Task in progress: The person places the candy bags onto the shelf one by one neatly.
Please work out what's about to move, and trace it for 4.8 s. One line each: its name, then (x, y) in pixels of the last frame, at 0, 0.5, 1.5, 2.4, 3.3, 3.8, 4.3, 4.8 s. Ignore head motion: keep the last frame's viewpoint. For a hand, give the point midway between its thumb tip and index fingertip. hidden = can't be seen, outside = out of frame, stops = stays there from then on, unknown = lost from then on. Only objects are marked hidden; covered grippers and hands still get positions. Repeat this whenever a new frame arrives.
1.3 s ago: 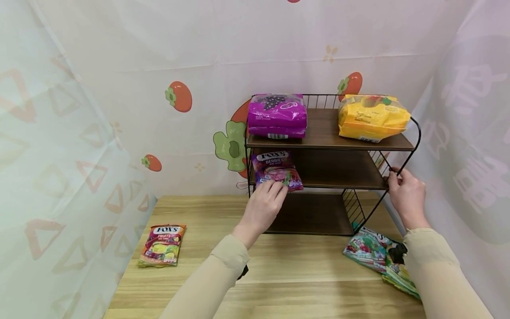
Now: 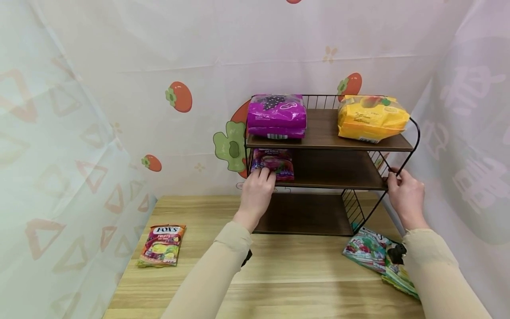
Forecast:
left hand: (265, 176) (267, 177) (250, 180) (246, 171) stops
right hand: (391, 170) (391, 170) (391, 170) (391, 171) (385, 186) (373, 221) (369, 235) (363, 244)

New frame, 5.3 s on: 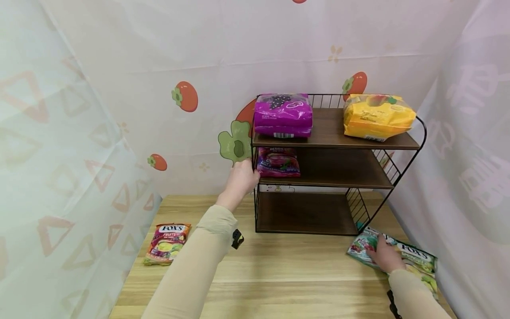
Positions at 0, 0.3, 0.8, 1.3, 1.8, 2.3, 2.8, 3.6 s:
right hand: (372, 244) (372, 251) (374, 260) (374, 263) (378, 262) (377, 265) (375, 266) (382, 265)

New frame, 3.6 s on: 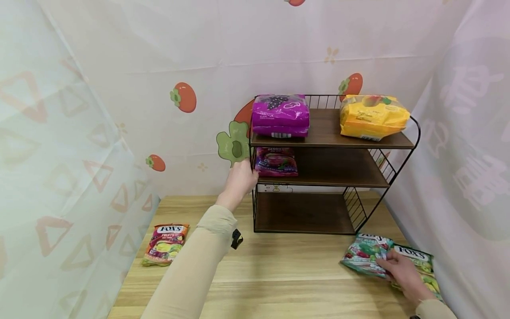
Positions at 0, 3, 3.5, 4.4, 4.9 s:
teal Fox's mint candy bag: (368, 255) hidden hidden (354, 218) (357, 211)

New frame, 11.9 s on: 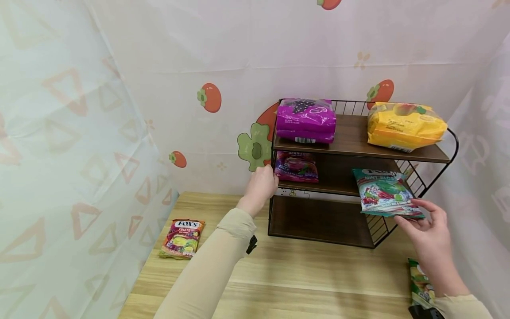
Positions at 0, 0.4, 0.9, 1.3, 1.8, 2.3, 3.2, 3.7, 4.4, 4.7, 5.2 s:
teal Fox's mint candy bag: (385, 193) (385, 193) (384, 192) (383, 191) (384, 190) (382, 187) (382, 178) stops
right hand: (403, 209) (399, 210) (398, 211) (389, 210) (388, 208) (387, 206) (387, 198) (386, 193) (383, 191) (384, 191) (414, 190)

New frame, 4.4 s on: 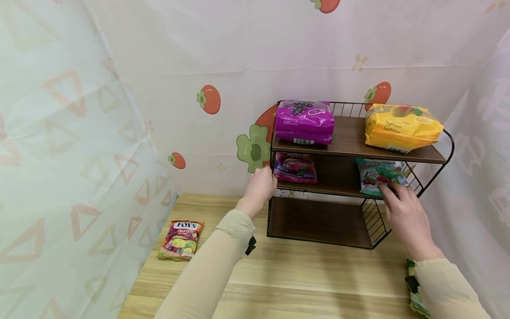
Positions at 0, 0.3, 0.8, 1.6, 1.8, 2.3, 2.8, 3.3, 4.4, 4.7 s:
left hand: (268, 178) (268, 178) (268, 178) (268, 178) (268, 178) (268, 179) (240, 199) (217, 212) (187, 239) (187, 245)
right hand: (380, 192) (382, 191) (411, 190) (415, 189) (414, 189) (411, 193) stops

